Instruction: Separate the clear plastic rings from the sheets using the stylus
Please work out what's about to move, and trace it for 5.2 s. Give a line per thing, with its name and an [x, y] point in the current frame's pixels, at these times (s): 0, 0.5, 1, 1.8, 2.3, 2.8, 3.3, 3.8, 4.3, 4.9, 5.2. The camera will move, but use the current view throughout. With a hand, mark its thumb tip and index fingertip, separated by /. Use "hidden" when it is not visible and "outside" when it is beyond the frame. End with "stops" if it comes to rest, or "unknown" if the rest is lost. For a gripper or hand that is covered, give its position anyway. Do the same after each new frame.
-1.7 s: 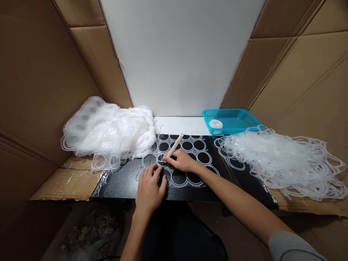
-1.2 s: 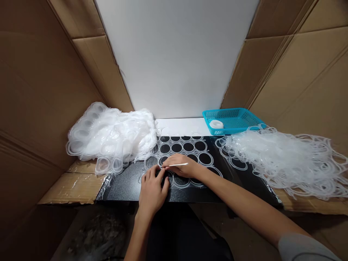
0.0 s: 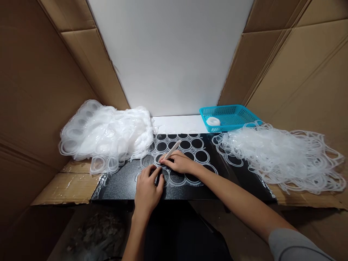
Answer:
white stylus: [171, 152] [174, 149] [174, 150] [174, 172] [168, 151] [179, 130] [188, 145] [191, 141] [202, 132] [185, 146] [188, 153]
bunch of clear plastic rings: [160, 159] [159, 158] [159, 160] [160, 161] [159, 149] [169, 137] [174, 157] [177, 152] [186, 142] [176, 158] [175, 158]
left hand: [161, 174]/[162, 167] [160, 174]/[163, 169] [159, 175]/[163, 169] [161, 174]/[163, 168] [160, 175]/[163, 172] [159, 174]/[161, 172] [176, 176]/[179, 169] [178, 159]/[178, 158] [175, 162]/[176, 163] [179, 175]/[180, 168] [180, 176]/[182, 168]
right hand: [161, 162]/[157, 165] [161, 157]/[158, 159] [161, 162]/[159, 164] [162, 169]/[157, 168] [159, 151]/[159, 156] [170, 142]/[168, 144] [176, 154]/[174, 156] [178, 151]/[176, 153] [185, 138]/[183, 141] [175, 159]/[175, 160] [176, 163]/[174, 165]

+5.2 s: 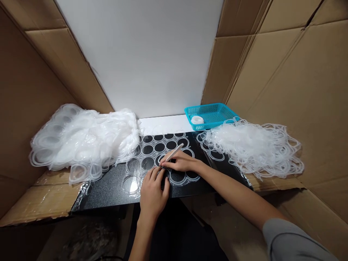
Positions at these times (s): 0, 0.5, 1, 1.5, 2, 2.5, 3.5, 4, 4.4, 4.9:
white stylus: [173, 154] [172, 158] [179, 151] [186, 145] [188, 152] [186, 144] [187, 148] [187, 148] [187, 162] [188, 127]
bunch of clear plastic rings: [161, 160] [162, 158] [168, 157] [175, 156] [174, 157] [174, 151] [175, 158] [175, 157] [174, 157] [180, 130]
left hand: [166, 177]/[168, 169] [166, 178]/[168, 173] [165, 179]/[168, 174] [178, 176]/[181, 169] [180, 176]/[182, 168] [178, 176]/[181, 172] [177, 175]/[181, 171] [177, 175]/[181, 172] [179, 176]/[182, 170] [178, 176]/[177, 172]
right hand: [162, 165]/[160, 167] [161, 159]/[158, 160] unknown

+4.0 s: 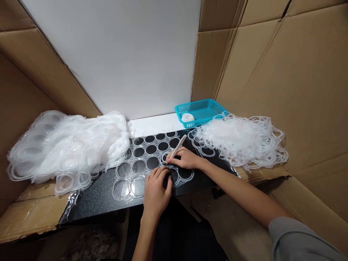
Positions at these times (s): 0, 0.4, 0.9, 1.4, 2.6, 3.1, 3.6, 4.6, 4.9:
white stylus: [177, 149] [178, 162] [177, 127] [189, 142] [187, 159] [189, 149] [190, 150] [186, 147] [189, 148]
bunch of clear plastic rings: [165, 159] [165, 159] [169, 131] [176, 155] stops
left hand: [169, 176]/[172, 173] [171, 177]/[173, 170] [169, 177]/[169, 173] [184, 174]/[183, 165] [180, 172]/[182, 170] [179, 172]/[182, 173] [183, 174]/[184, 169] [179, 174]/[181, 172] [182, 175]/[183, 170]
right hand: [167, 161]/[166, 165] [166, 162]/[162, 164] [169, 132]/[166, 135] [177, 155]/[177, 157] [177, 163]/[173, 166] [178, 159]/[177, 162] stops

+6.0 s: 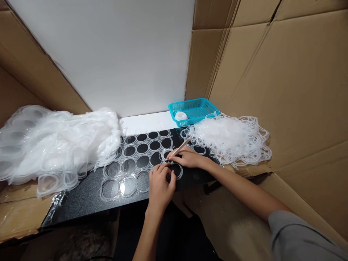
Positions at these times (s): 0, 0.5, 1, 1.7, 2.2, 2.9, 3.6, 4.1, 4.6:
white stylus: [180, 148] [182, 151] [179, 159] [170, 125] [165, 134] [158, 140] [158, 141] [164, 136] [161, 133]
bunch of clear plastic rings: [168, 155] [169, 156] [164, 154] [162, 128] [145, 151] [144, 155] [143, 156] [147, 147] [147, 144]
single clear plastic ring: hidden hidden hidden hidden hidden hidden [142, 160] [148, 150] [210, 111]
left hand: [172, 172]/[173, 177] [176, 173]/[177, 171] [178, 174]/[176, 178] [176, 176]/[177, 178] [147, 160]/[142, 155] [143, 163]/[148, 167] [145, 166]/[147, 167] [154, 155]/[157, 158] [223, 118]/[227, 119]
right hand: [169, 158]/[166, 162] [171, 161]/[169, 164] [167, 158]/[164, 159] [160, 125]/[158, 129] [149, 144]/[146, 147] [147, 148]/[143, 154] [148, 150]/[145, 156] [148, 142]/[145, 146] [145, 137]/[144, 142]

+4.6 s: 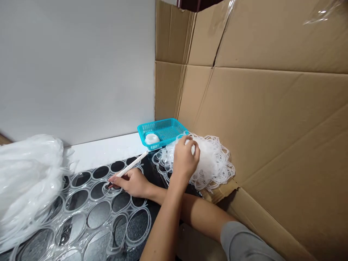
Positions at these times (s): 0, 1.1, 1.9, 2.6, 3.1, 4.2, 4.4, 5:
white stylus: [129, 167] [132, 168] [128, 178] [134, 194] [127, 162] [130, 178] [117, 189] [114, 191]
clear plastic ring sheet: [98, 213] [91, 230] [89, 240] [92, 237] [92, 239] [99, 233] stops
bunch of clear plastic rings: [109, 188] [124, 186] [116, 199] [118, 202] [122, 164] [106, 192] [94, 218] [98, 216]
left hand: [195, 145]/[198, 147] [132, 243]/[125, 214] [125, 228]/[127, 215] [127, 227]/[128, 211] [128, 232]/[130, 219] [94, 248]/[92, 226] [90, 247]/[92, 226] [95, 248]/[102, 230]
right hand: [105, 180]/[105, 185] [119, 190]/[119, 190] [116, 200]/[117, 202] [117, 208]/[114, 211] [121, 164]/[118, 166] [105, 194]/[102, 196] [97, 214]/[95, 216] [97, 218]/[95, 221]

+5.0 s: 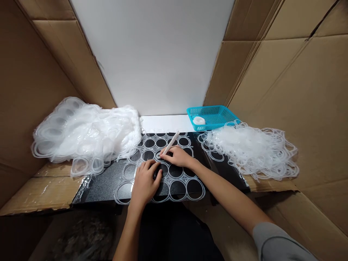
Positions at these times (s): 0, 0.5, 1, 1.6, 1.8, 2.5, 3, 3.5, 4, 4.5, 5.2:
white stylus: [170, 144] [168, 158] [167, 143] [171, 146] [171, 148] [171, 146] [171, 161] [172, 147] [171, 156] [166, 151] [160, 144]
bunch of clear plastic rings: [160, 155] [160, 155] [160, 147] [161, 155] [161, 154] [160, 155] [160, 154] [162, 155] [160, 154] [156, 155] [149, 156]
left hand: [160, 170]/[162, 164] [160, 169]/[162, 162] [163, 170]/[164, 165] [161, 170]/[161, 162] [162, 169]/[162, 160] [162, 169]/[161, 161] [162, 168]/[162, 163] [162, 170]/[162, 162] [162, 168]/[162, 162] [161, 168]/[161, 165] [152, 174]/[153, 168]
right hand: [160, 156]/[159, 158] [160, 161]/[156, 162] [160, 147]/[157, 149] [160, 157]/[159, 160] [161, 158]/[159, 160] [160, 155]/[158, 158] [161, 159]/[157, 161] [161, 157]/[159, 159] [161, 159]/[158, 162] unknown

